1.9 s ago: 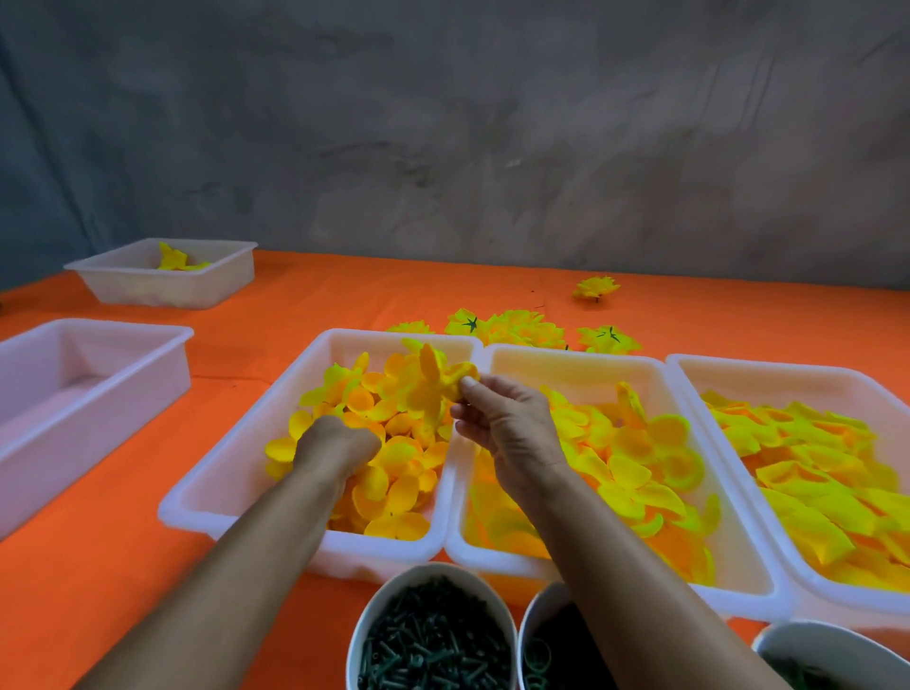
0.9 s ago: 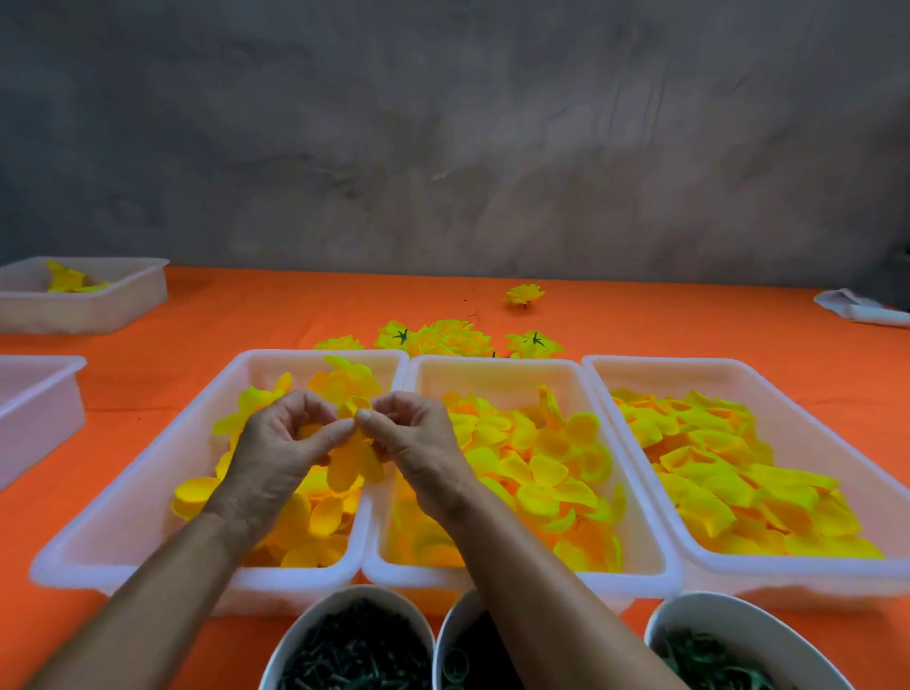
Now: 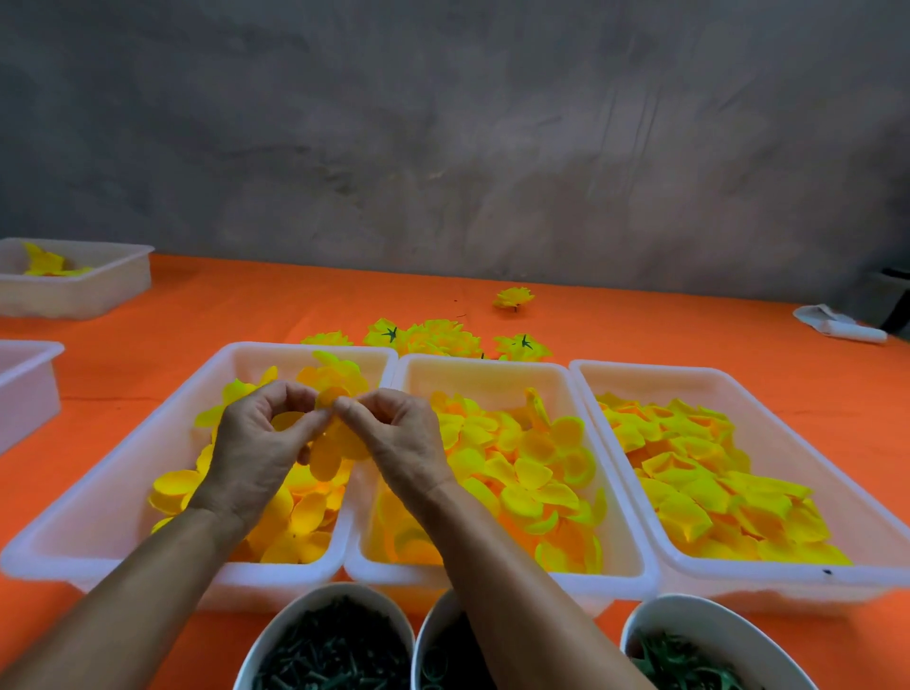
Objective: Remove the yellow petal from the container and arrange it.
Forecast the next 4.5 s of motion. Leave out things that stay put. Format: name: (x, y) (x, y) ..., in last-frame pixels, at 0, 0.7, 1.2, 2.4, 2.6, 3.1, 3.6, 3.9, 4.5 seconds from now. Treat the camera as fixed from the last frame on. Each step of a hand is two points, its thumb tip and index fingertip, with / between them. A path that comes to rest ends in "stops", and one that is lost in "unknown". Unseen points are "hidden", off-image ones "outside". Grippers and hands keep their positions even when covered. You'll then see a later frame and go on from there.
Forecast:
left hand: (334, 404)/(324, 404) (327, 404)/(326, 400) (314, 393)/(292, 424) (339, 405)/(331, 403) (343, 408)/(329, 410) (334, 406)/(322, 405) (335, 405)/(336, 407) (331, 405)/(333, 406) (328, 406)/(327, 405)
right hand: (329, 402)/(342, 423) (359, 401)/(353, 419) (338, 395)/(351, 428) (345, 408)/(338, 423) (353, 402)/(352, 414) (334, 408)/(349, 423) (332, 401)/(330, 408) (334, 397)/(328, 409) (343, 403)/(335, 408)

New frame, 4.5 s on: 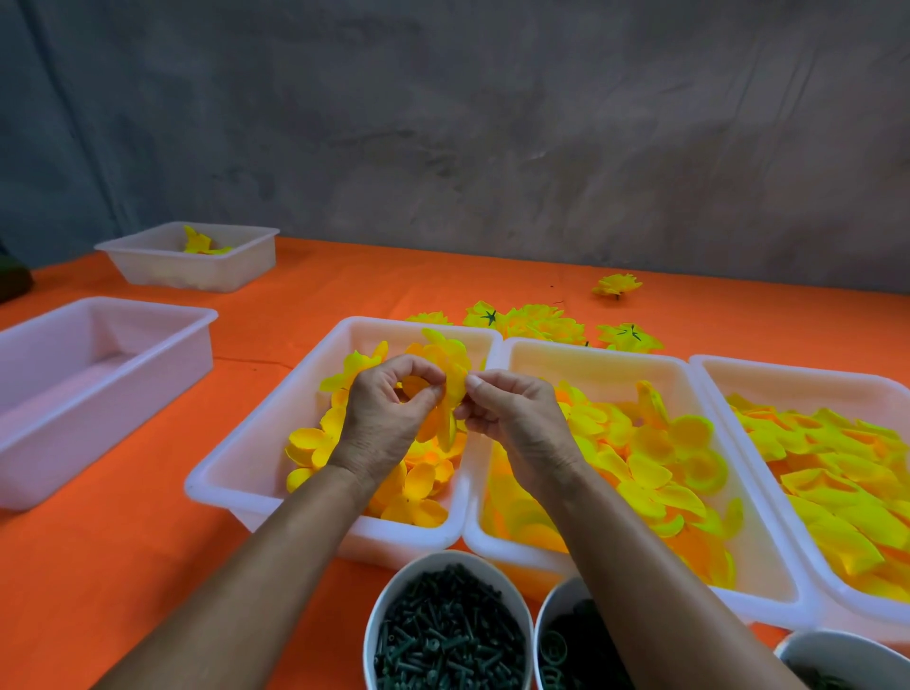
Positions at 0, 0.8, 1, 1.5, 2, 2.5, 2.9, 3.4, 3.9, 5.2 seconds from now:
small yellow fabric petal piece: (445, 391) (454, 390) (456, 387) (462, 380) (457, 377) (457, 387) (444, 386) (444, 387) (458, 391) (372, 361)
left hand: (446, 381)/(448, 380) (441, 380)/(446, 391) (438, 372)/(439, 388) (435, 373)/(439, 382) (430, 371)/(431, 377) (473, 404)/(454, 390) (438, 385)/(432, 393) (431, 394)/(427, 390) (451, 393)/(435, 358) (373, 339)/(361, 360)
right hand: (461, 380)/(455, 384) (471, 378)/(476, 386) (483, 377)/(486, 383) (500, 375)/(501, 376) (471, 385)/(469, 383) (467, 383)/(462, 396) (458, 400)/(468, 423) (449, 404)/(473, 425) (469, 391)/(479, 421) (410, 417)/(415, 396)

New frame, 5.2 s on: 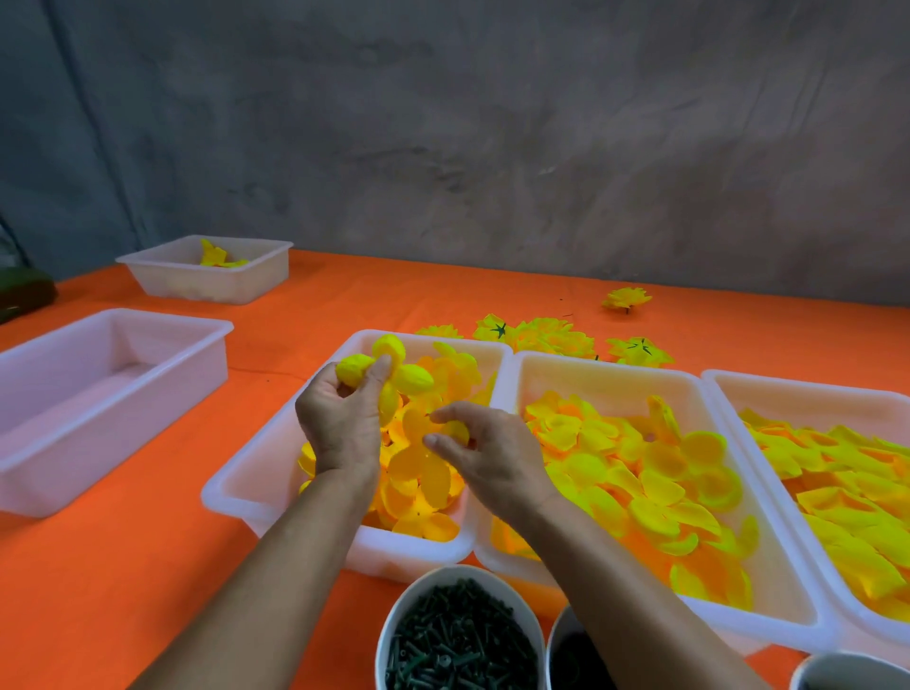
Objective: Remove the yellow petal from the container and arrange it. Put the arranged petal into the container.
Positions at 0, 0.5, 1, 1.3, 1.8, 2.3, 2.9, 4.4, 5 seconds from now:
small yellow fabric petal piece: (385, 374) (439, 383) (446, 402) (449, 415) hidden hidden hidden hidden hidden
left hand: (386, 353)/(374, 373) (443, 381)/(438, 379) (428, 368)/(428, 398) (437, 391)/(434, 408) (418, 413)/(415, 425) (423, 440)/(414, 415) (631, 467)/(629, 447) (540, 386)/(537, 367) (531, 392)/(527, 387)
right hand: (421, 430)/(427, 409) (460, 390)/(463, 378) (462, 392)/(473, 419) (514, 378)/(500, 387) (676, 434)/(666, 436) (590, 491)/(592, 459) (676, 492)/(682, 459) (545, 535)/(552, 489) (605, 459)/(619, 455)

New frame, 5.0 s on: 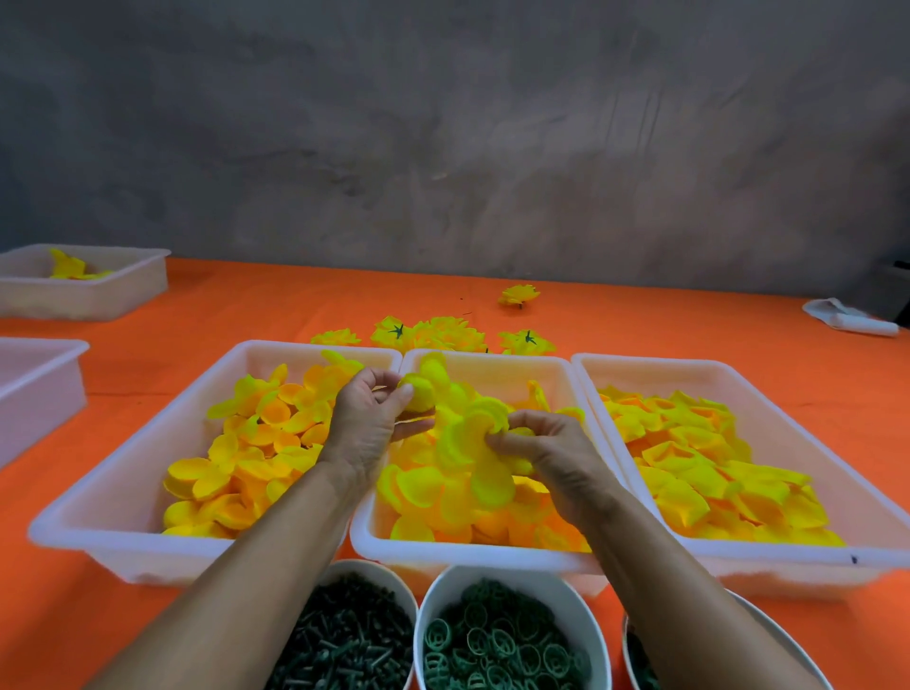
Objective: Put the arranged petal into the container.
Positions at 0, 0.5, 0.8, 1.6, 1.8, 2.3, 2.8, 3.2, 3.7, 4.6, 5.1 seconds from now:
yellow four-lobed petal piece: (444, 398) (463, 407) (483, 415) (519, 404) (495, 420) (476, 428) (468, 429) (477, 427) (476, 425) (500, 400) (499, 397)
left hand: (411, 387)/(406, 382) (429, 402)/(439, 390) (439, 409)/(440, 394) (464, 484)/(472, 418) (435, 395)/(446, 392) (449, 412)/(445, 421) (450, 415)/(445, 417) (451, 408)/(444, 420) (452, 432)/(451, 420) (454, 434)/(448, 401) (446, 418)/(442, 415)
right hand: (478, 441)/(487, 435) (466, 424)/(448, 418) (497, 412)/(503, 400) (521, 401)/(535, 386) (499, 417)/(508, 393) (489, 425)/(496, 410) (478, 432)/(481, 420) (483, 432)/(488, 418) (484, 427)/(486, 413) (495, 423)/(497, 404) (496, 424)/(492, 402)

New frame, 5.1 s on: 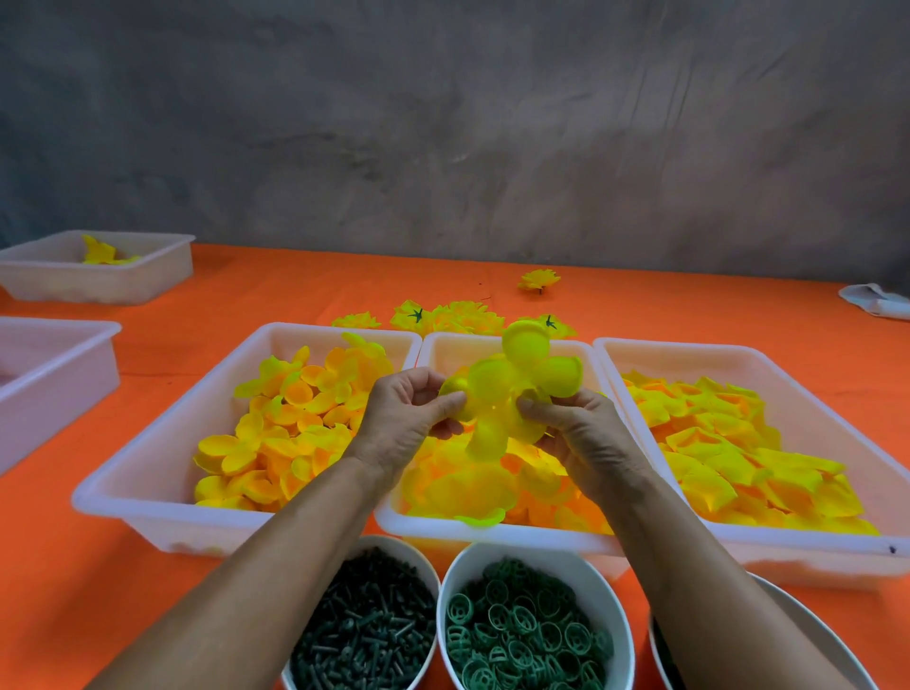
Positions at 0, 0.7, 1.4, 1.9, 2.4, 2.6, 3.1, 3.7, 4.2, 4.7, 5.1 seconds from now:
yellow four-lobed petal piece: (520, 378) (550, 374) (488, 394) (439, 353) (449, 379) (459, 384) (469, 382) (488, 413) (510, 438) stops
left hand: (467, 399)/(463, 396) (498, 494)/(495, 444) (482, 390)/(478, 400) (426, 364)/(429, 379) (429, 388)/(437, 393) (436, 390)/(443, 392) (443, 398)/(450, 390) (460, 427)/(449, 383) (527, 377)/(502, 339) (677, 390)/(666, 362) (688, 397)/(676, 384)
right hand: (517, 405)/(513, 384) (537, 393)/(543, 367) (489, 426)/(492, 410) (500, 418)/(506, 385) (510, 424)/(510, 397) (516, 428)/(519, 398) (502, 422)/(499, 398) (576, 426)/(566, 385) (754, 410)/(739, 384) (748, 432)/(760, 435) (701, 448)/(723, 426)

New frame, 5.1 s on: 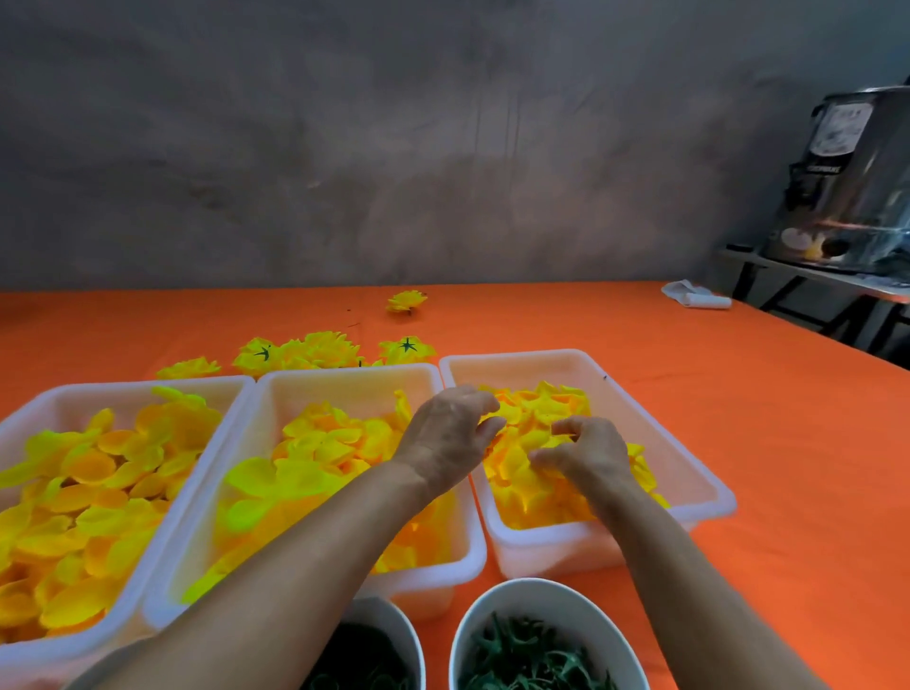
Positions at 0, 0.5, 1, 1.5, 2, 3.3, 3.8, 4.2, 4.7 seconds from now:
yellow pointed petal piece: (535, 458) (528, 407) (484, 428) (497, 426) (496, 429) (487, 428) (494, 460) (481, 456) (497, 450)
left hand: (501, 410)/(495, 397) (490, 399)/(486, 395) (470, 411)/(472, 404) (468, 418)/(476, 417) (474, 423)/(473, 417) (473, 394)/(476, 405) (484, 409)/(487, 413) (474, 402)/(481, 412) (495, 412)/(492, 423)
right hand: (526, 454)/(547, 428) (537, 400)/(536, 388) (497, 410)/(497, 429) (513, 404)/(509, 417) (503, 405)/(513, 405) (494, 409)/(502, 387) (499, 404)/(495, 414) (489, 403)/(487, 421) (510, 391)/(499, 422)

